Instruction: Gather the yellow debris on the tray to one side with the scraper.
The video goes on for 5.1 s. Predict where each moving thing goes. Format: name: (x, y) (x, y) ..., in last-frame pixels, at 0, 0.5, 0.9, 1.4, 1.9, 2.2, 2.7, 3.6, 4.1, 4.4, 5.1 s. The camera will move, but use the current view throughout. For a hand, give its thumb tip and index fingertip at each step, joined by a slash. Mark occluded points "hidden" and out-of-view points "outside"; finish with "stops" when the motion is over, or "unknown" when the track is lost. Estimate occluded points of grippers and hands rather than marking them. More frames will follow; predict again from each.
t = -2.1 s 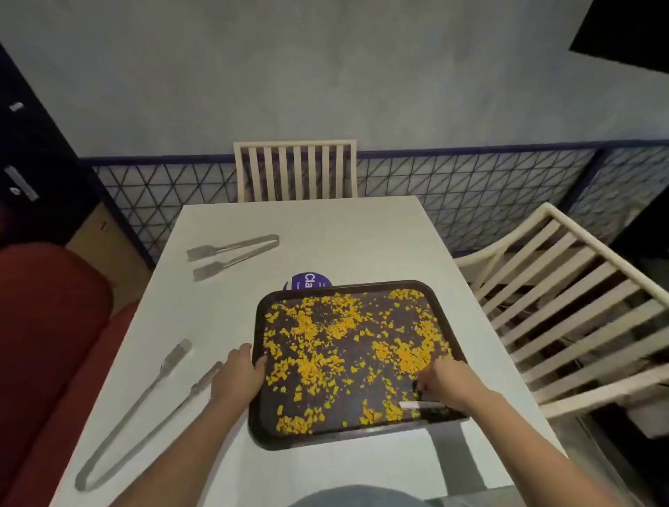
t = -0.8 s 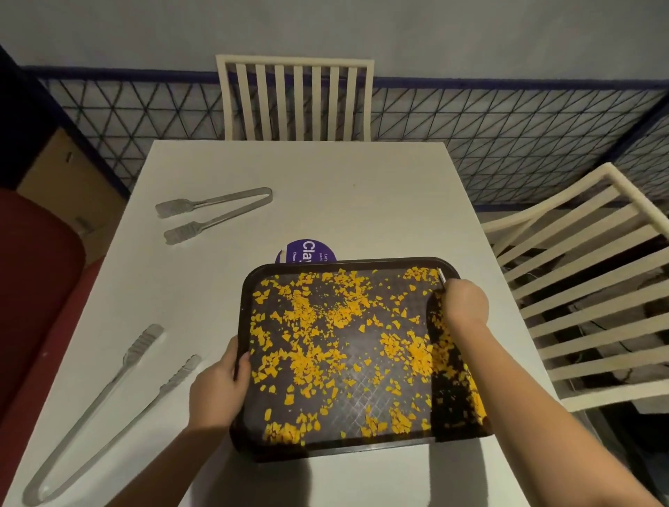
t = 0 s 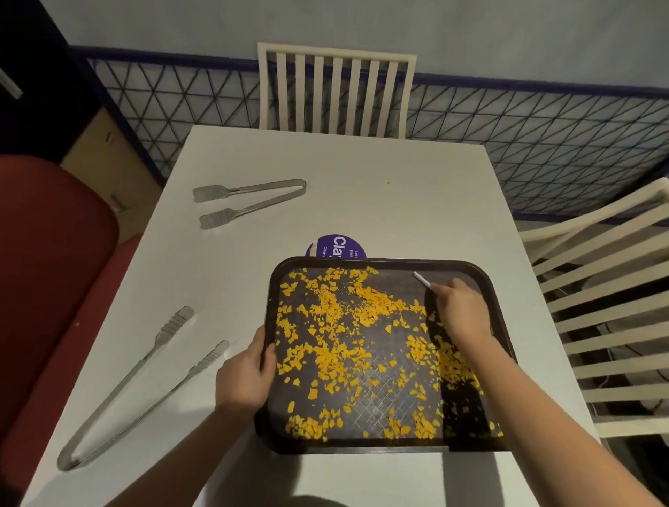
small white scraper: (426, 283) (324, 271) (294, 300) (344, 290) (306, 314) (302, 361) (366, 293) (395, 305) (423, 301) (450, 281) (454, 279)
yellow debris: (355, 345) (333, 352) (337, 357) (341, 362) (340, 370) (317, 387) (333, 375) (333, 387) (336, 392) (338, 390) (356, 388)
right hand: (445, 298)/(436, 285) (330, 268)/(340, 272) (308, 297)/(307, 295) (356, 305)/(351, 295) (315, 314)/(323, 317) (312, 358)/(318, 354) (374, 298)/(377, 300) (404, 316)/(409, 318) (444, 320)/(430, 308) (471, 293)/(461, 285) (471, 289)/(464, 291)

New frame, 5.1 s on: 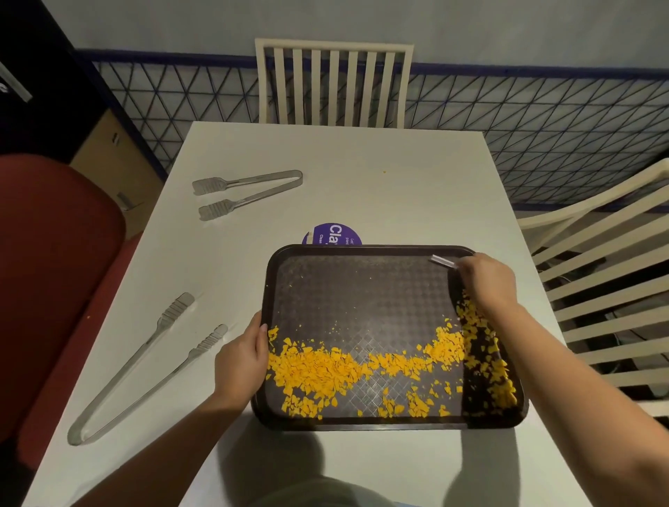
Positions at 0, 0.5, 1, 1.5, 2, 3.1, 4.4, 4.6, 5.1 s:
small white scraper: (448, 263) (450, 330) (454, 279) (479, 346) (475, 332) (462, 374) (482, 360) (449, 349) (385, 340)
yellow debris: (350, 369) (352, 372) (352, 372) (348, 372) (344, 370) (345, 371) (347, 372) (346, 372) (337, 372)
right hand: (466, 273)/(459, 275) (471, 362)/(462, 354) (471, 289)/(464, 290) (493, 373)/(484, 371) (490, 345)/(485, 346) (470, 395)/(464, 393) (490, 375)/(486, 376) (459, 365)/(455, 368) (402, 354)/(398, 358)

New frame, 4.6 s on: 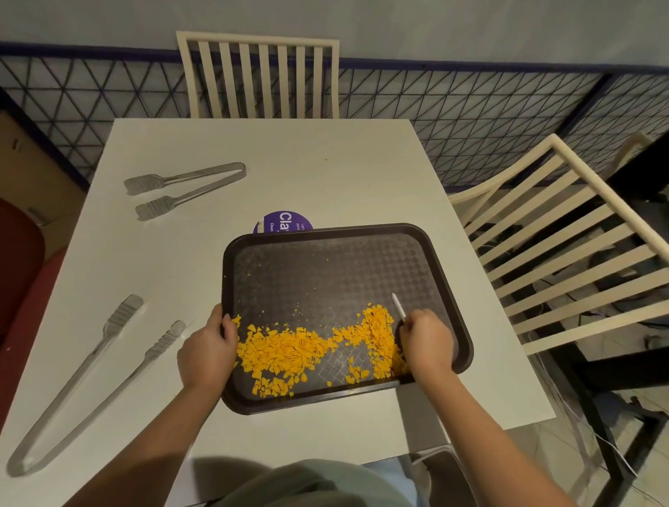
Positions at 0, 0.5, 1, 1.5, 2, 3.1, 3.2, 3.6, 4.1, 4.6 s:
small white scraper: (401, 310) (344, 311) (335, 306) (325, 265) (258, 282) (391, 336) (366, 332) (398, 318) (379, 345) (333, 322)
yellow debris: (311, 348) (303, 348) (297, 351) (301, 352) (293, 352) (299, 356) (296, 355) (297, 355) (297, 355) (287, 355)
right hand: (412, 322)/(408, 326) (361, 320)/(358, 325) (345, 342)/(344, 337) (339, 272)/(339, 278) (285, 290)/(283, 292) (397, 353)/(393, 355) (373, 346)/(369, 353) (412, 331)/(411, 337) (384, 357)/(382, 361) (341, 338)/(341, 341)

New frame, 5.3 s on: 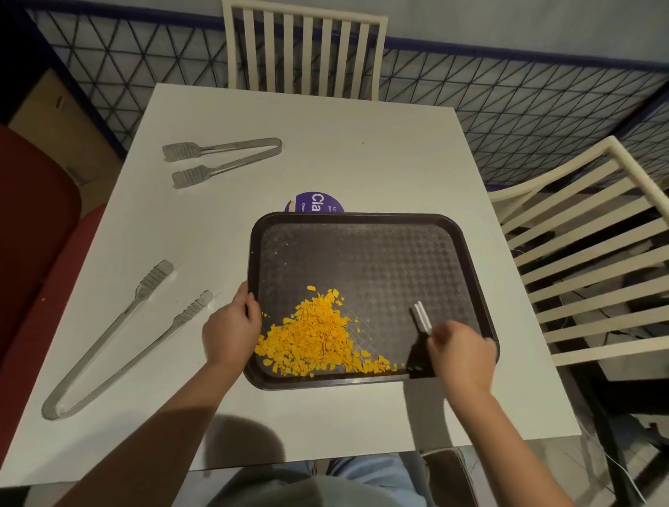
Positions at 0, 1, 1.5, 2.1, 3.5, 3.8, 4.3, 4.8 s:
small white scraper: (424, 320) (417, 342) (417, 360) (324, 354) (352, 284) (345, 302) (304, 297) (276, 318)
yellow debris: (310, 339) (311, 339) (309, 339) (299, 336) (303, 340) (302, 340) (300, 343) (298, 348)
right hand: (436, 334)/(435, 336) (436, 353)/(430, 347) (444, 353)/(426, 346) (346, 331)/(338, 335) (377, 300)/(372, 302) (367, 330)/(364, 335) (336, 318)/(332, 319) (311, 311)/(309, 317)

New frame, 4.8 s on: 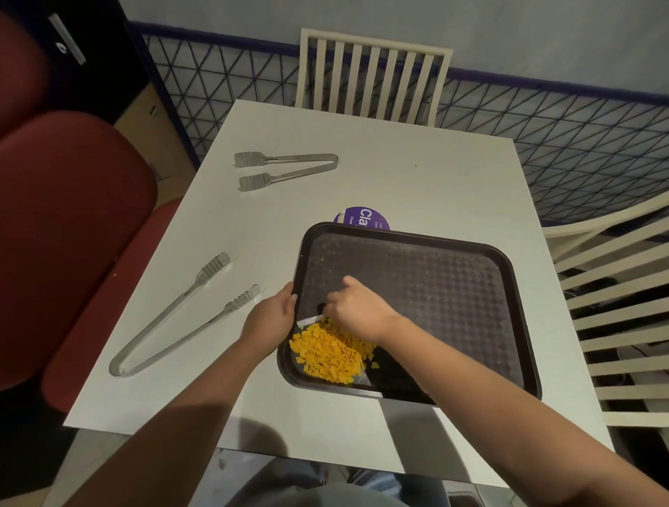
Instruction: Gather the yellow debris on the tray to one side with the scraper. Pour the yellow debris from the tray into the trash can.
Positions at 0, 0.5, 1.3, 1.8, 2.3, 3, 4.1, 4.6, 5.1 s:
dark brown plastic tray: (410, 314) (408, 314) (408, 315) (407, 314) (408, 313) (409, 313) (437, 315) outside outside
small white scraper: (315, 320) (302, 336) (352, 322) (385, 332) (374, 315) (322, 314) (372, 312) (493, 441) outside
yellow debris: (331, 352) (328, 357) (330, 349) (333, 350) (330, 349) (328, 351) (332, 331) (441, 451) outside
left hand: (294, 293)/(300, 284) (293, 294)/(299, 284) (293, 293)/(300, 281) (293, 293)/(297, 282) (293, 292)/(297, 284) (294, 292)/(299, 284) (312, 280)/(315, 269) (496, 435)/(491, 409) outside
right hand: (348, 319)/(345, 324) (340, 328)/(338, 332) (383, 369)/(380, 360) (393, 349)/(392, 353) (389, 360)/(387, 352) (354, 335)/(349, 336) (525, 360)/(553, 337) outside outside

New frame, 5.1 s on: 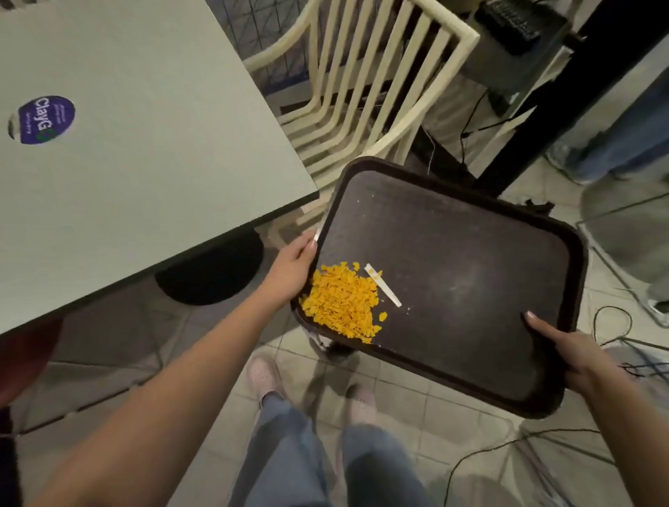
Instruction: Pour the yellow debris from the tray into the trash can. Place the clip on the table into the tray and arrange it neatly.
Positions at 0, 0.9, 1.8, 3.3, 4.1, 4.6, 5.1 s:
dark brown plastic tray: (444, 282) (417, 319) (374, 306) (371, 280) (383, 306) (271, 255) (25, 167)
small white scraper: (383, 285) (364, 324) (327, 332) (327, 332) (327, 332) (327, 332) hidden
yellow debris: (343, 301) (354, 332) (328, 331) (328, 331) (328, 331) (328, 331) hidden
left hand: (315, 240)/(324, 230) (317, 318)/(320, 321) (335, 325)/(336, 333) (350, 314)/(343, 309) (296, 345)/(272, 342) (153, 338)/(131, 327) outside
right hand: (520, 317)/(519, 321) (441, 335)/(452, 338) (406, 329)/(405, 323) (404, 313)/(402, 298) (450, 310)/(452, 296) (382, 243)/(389, 225) (145, 131)/(162, 116)

